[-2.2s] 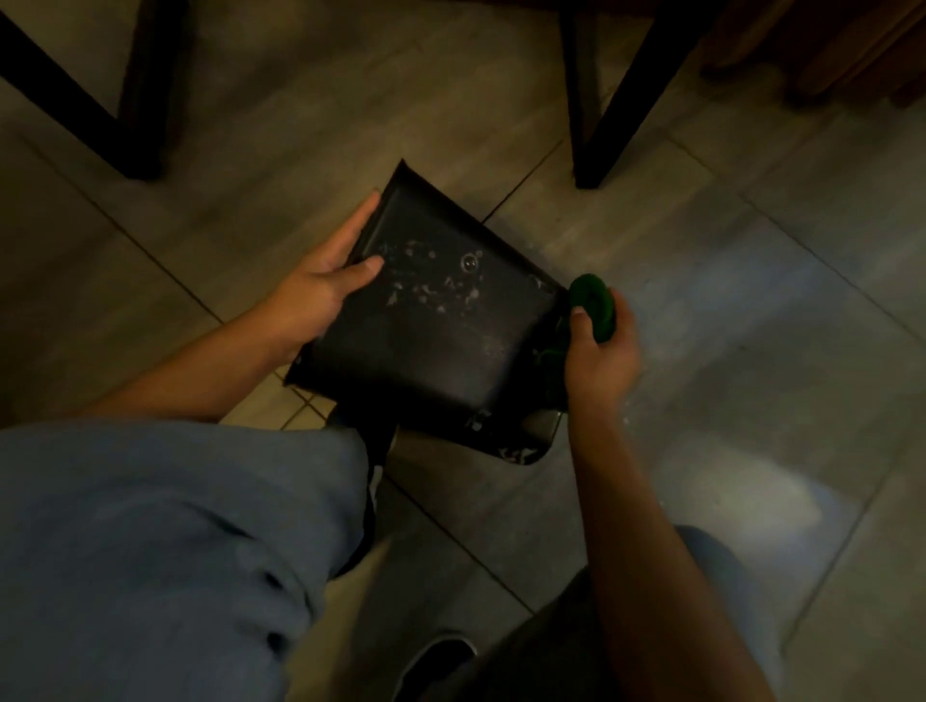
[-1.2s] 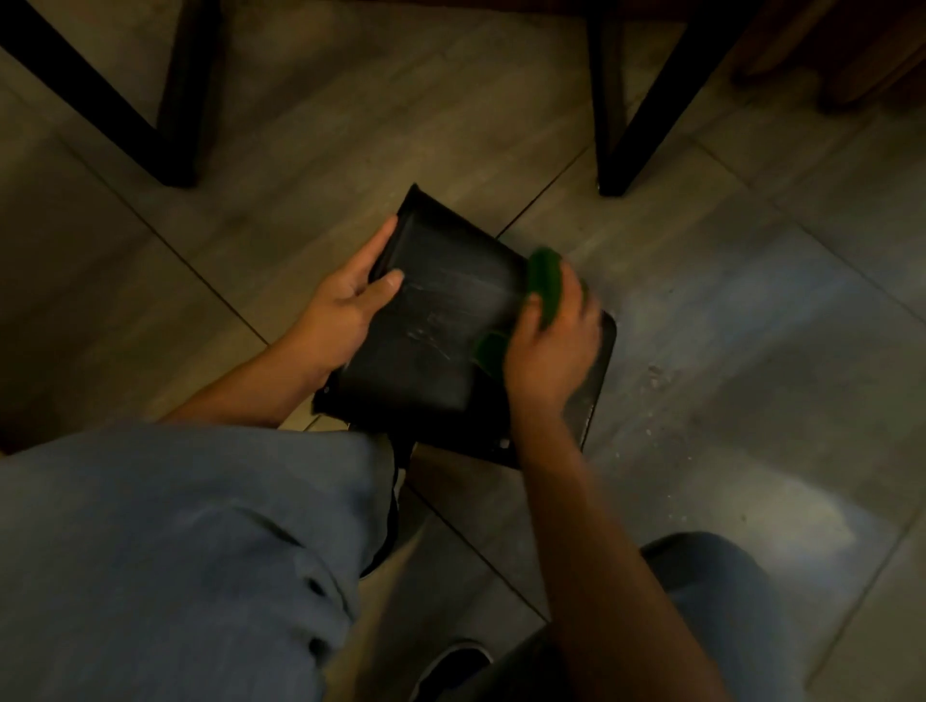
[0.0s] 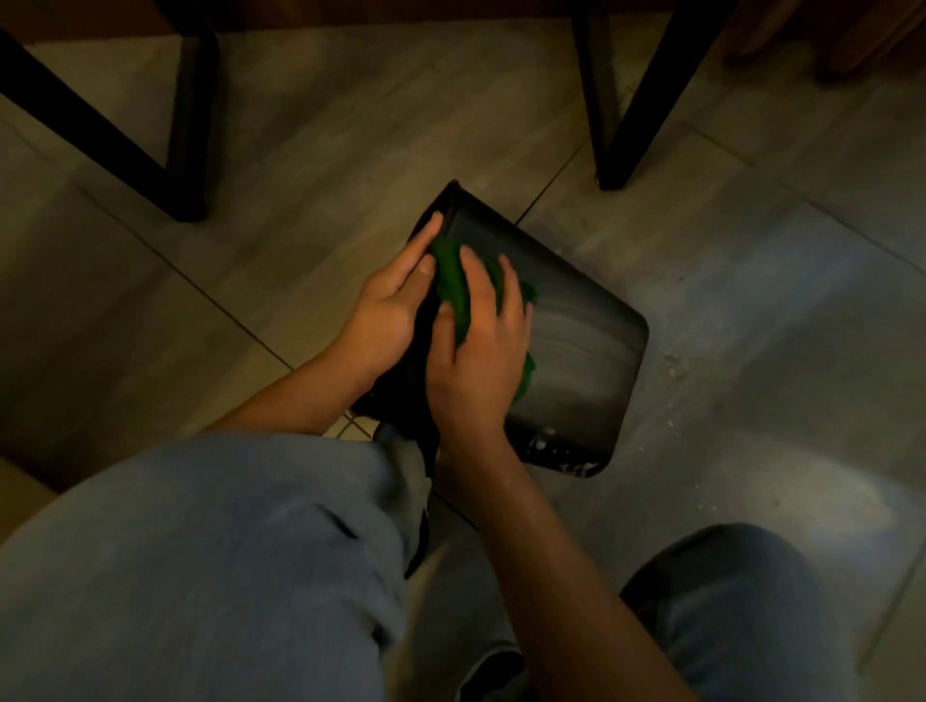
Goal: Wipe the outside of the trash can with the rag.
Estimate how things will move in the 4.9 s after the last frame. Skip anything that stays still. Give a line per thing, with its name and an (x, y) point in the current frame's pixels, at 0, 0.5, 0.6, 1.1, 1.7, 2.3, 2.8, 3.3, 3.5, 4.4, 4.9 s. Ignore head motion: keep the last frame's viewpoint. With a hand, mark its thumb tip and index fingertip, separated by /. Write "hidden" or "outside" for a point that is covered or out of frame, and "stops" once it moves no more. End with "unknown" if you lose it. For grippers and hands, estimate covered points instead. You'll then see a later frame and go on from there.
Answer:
black trash can: (514, 340) (486, 325) (500, 327) (493, 341) (489, 340) (499, 358) (496, 344) (484, 338) (487, 334) (473, 318) (488, 307)
green rag: (475, 301) (539, 282) (485, 307) (657, 288) (618, 292) (536, 325) (506, 274) (614, 285) (588, 353) (542, 308) (441, 316)
left hand: (430, 264)/(435, 227) (418, 258)/(416, 221) (419, 257)/(417, 221) (412, 267)/(408, 229) (415, 266)/(415, 227) (422, 295)/(411, 249) (415, 262)/(414, 228) (407, 275)/(395, 234) (409, 273)/(401, 234) (390, 247)/(378, 210) (405, 232)/(394, 200)
right hand: (451, 307)/(469, 254) (527, 268)/(554, 232) (454, 295)/(474, 258) (638, 300)/(706, 257) (609, 312)/(631, 272) (517, 360)/(537, 323) (489, 311)/(507, 265) (601, 304)/(627, 278) (557, 392)/(583, 357) (543, 315)/(550, 295) (418, 351)/(432, 301)

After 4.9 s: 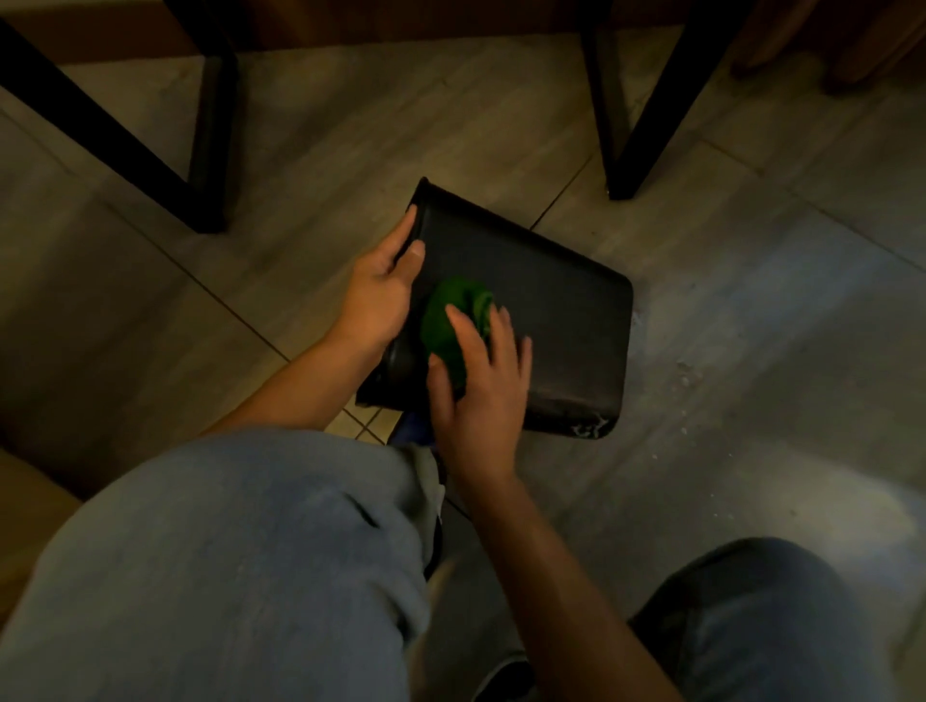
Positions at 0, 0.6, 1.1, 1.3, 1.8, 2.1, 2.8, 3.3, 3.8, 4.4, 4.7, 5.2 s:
black trash can: (503, 316) (494, 317) (496, 319) (496, 316) (497, 309) (489, 322) (495, 301) (497, 330) (532, 352) (539, 358) (537, 335) (551, 330)
green rag: (459, 324) (658, 356) (553, 383) (589, 383) (636, 400) (618, 407) (621, 416) (687, 374) (704, 398) (724, 371) (698, 353) (728, 348)
left hand: (424, 243)/(412, 212) (412, 245)/(402, 209) (409, 256)/(397, 226) (411, 252)/(399, 218) (417, 304)/(413, 232) (446, 411)/(428, 287) (435, 398)/(464, 318) (465, 247)/(477, 146) (518, 238)/(516, 151) (469, 345)/(460, 233) (460, 276)/(432, 204) (452, 279)/(442, 215)
right hand: (436, 359)/(449, 309) (647, 359)/(674, 336) (527, 411)/(543, 366) (569, 394)/(593, 358) (645, 369)/(658, 352) (625, 375)/(641, 364) (635, 374)/(651, 372) (715, 343)/(719, 329) (725, 359)/(738, 348) (719, 358)/(751, 340) (680, 349)/(725, 325) (729, 338)/(765, 321)

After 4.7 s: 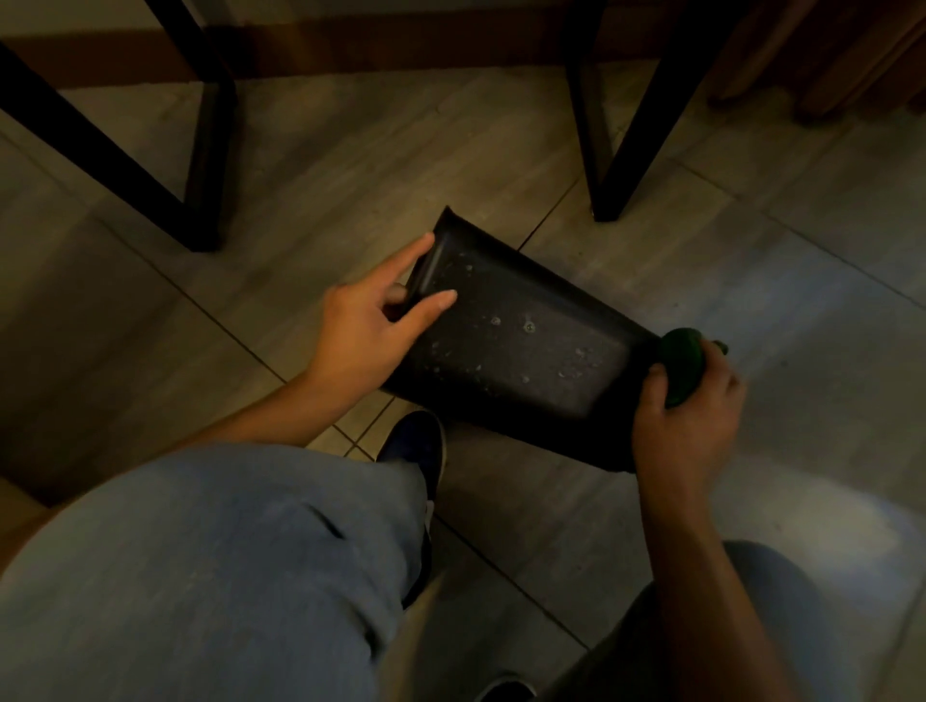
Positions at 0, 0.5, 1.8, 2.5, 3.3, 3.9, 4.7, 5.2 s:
black trash can: (521, 352) (534, 347) (542, 373) (520, 372) (526, 363) (534, 352) (535, 368) (539, 357)
green rag: (677, 369) (705, 364) (488, 275) (586, 308) (658, 382) (641, 382) (458, 306) (484, 302)
left hand: (447, 296)/(420, 227) (439, 298)/(430, 237) (432, 291)/(431, 260) (429, 294)/(447, 277) (433, 289)/(456, 268) (446, 279)/(458, 265) (420, 293)/(450, 292) (408, 290)/(438, 281)
right hand: (660, 366)/(702, 342) (705, 355)/(740, 339) (463, 281)/(480, 242) (635, 265)/(622, 267) (649, 383)/(664, 353) (629, 369)/(647, 340) (437, 308)/(435, 288) (471, 300)/(468, 268)

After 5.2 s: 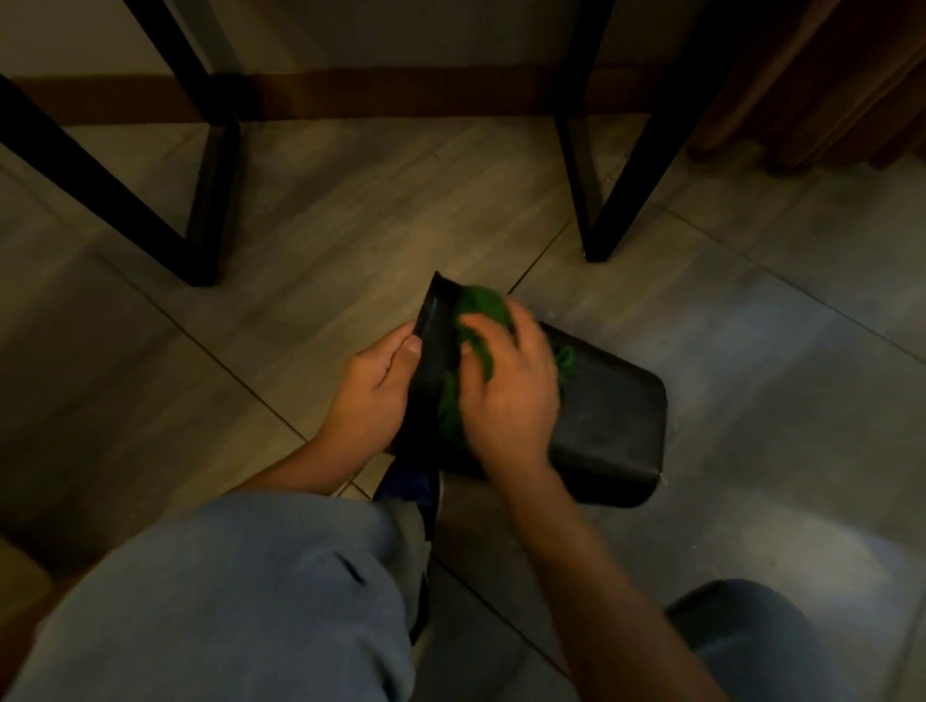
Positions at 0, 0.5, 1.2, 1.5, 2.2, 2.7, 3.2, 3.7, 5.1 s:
black trash can: (543, 402) (545, 405) (548, 409) (525, 381) (532, 380) (537, 384) (532, 384) (539, 383) (524, 379)
green rag: (488, 347) (478, 349) (474, 346) (618, 403) (648, 454) (497, 387) (662, 423) (505, 384) (568, 452)
left hand: (415, 336)/(444, 328) (415, 340)/(446, 326) (423, 338)/(450, 318) (440, 319)/(463, 306) (432, 317)/(459, 317) (422, 318)/(452, 317) (426, 321)/(446, 330) (416, 324)/(443, 327) (425, 309)/(448, 307)
right hand: (475, 345)/(472, 314) (468, 356)/(467, 325) (457, 368)/(454, 333) (624, 395)/(631, 368) (667, 431)/(674, 410) (458, 399)/(473, 361) (679, 382)/(697, 364) (448, 370)/(451, 337) (533, 443)/(553, 413)

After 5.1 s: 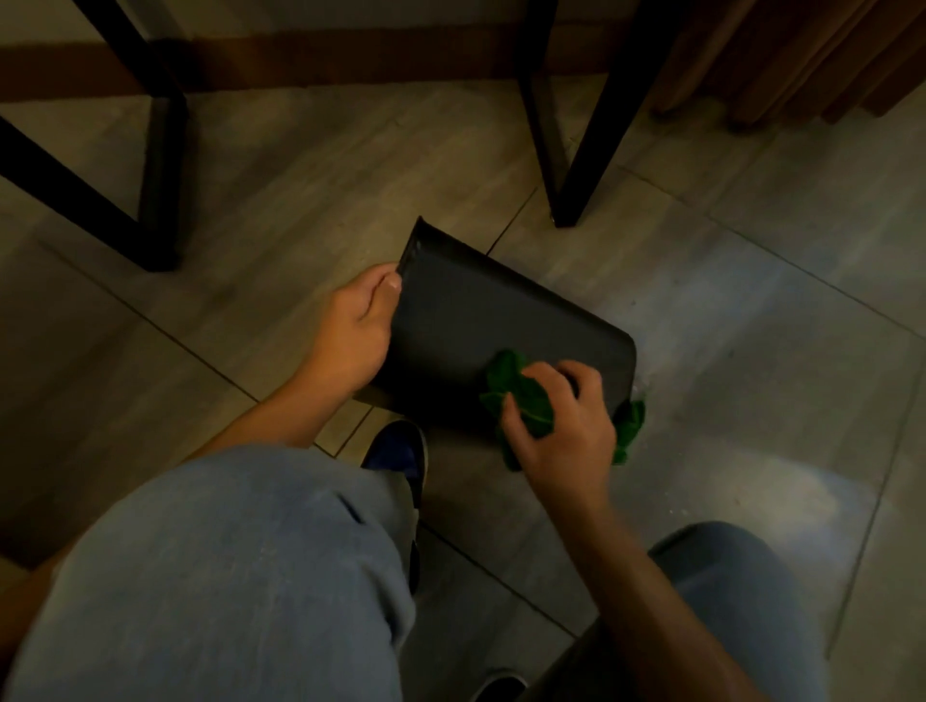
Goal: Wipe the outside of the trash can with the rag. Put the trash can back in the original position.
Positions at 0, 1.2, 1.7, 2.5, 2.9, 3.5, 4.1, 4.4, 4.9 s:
black trash can: (496, 340) (480, 314) (471, 315) (493, 313) (513, 258) (522, 248) stops
green rag: (543, 408) (642, 396) (629, 329) (646, 337) (656, 262) (705, 217) (504, 295) (510, 316) (530, 297)
left hand: (394, 277)/(417, 273) (508, 325)/(541, 282) (560, 376)/(611, 378) (360, 285)/(359, 233) (402, 254)/(389, 190) (377, 252)/(391, 228) (495, 243)/(497, 237) (494, 241)/(510, 234) (495, 223)/(517, 268)
right hand: (508, 402)/(527, 372) (644, 368)/(664, 342) (571, 268)/(621, 206) (617, 271)/(631, 216) (634, 225)/(643, 178) (703, 176)/(745, 142) (526, 321)/(545, 239) (529, 310)/(513, 285) (549, 306)/(595, 270)

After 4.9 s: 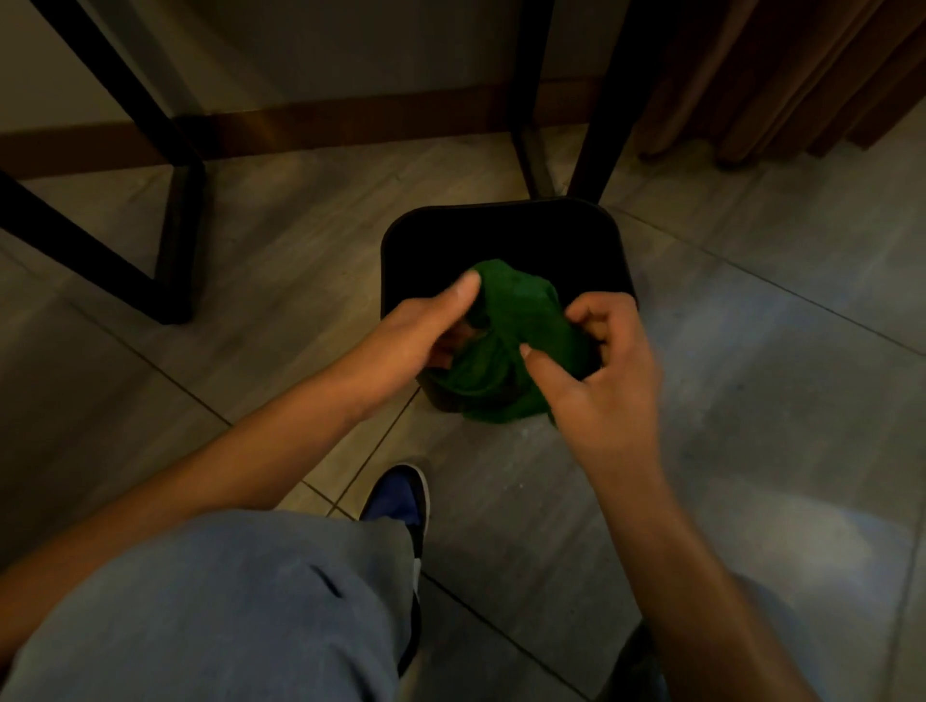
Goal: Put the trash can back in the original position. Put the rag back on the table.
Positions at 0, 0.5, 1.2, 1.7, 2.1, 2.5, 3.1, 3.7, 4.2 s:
green rag: (509, 343) (477, 351) (479, 344) (525, 388) (559, 377) (471, 356) hidden hidden hidden
left hand: (470, 274)/(498, 315) (484, 304)/(493, 287) (485, 335)/(514, 234) (489, 338)/(495, 257) (536, 415)/(583, 355) (492, 312)/(515, 184) unknown
right hand: (528, 351)/(569, 315) (461, 400)/(484, 364) (569, 349)/(535, 350) (581, 334)/(569, 306) (635, 281)/(603, 262) (669, 310)/(654, 297) unknown

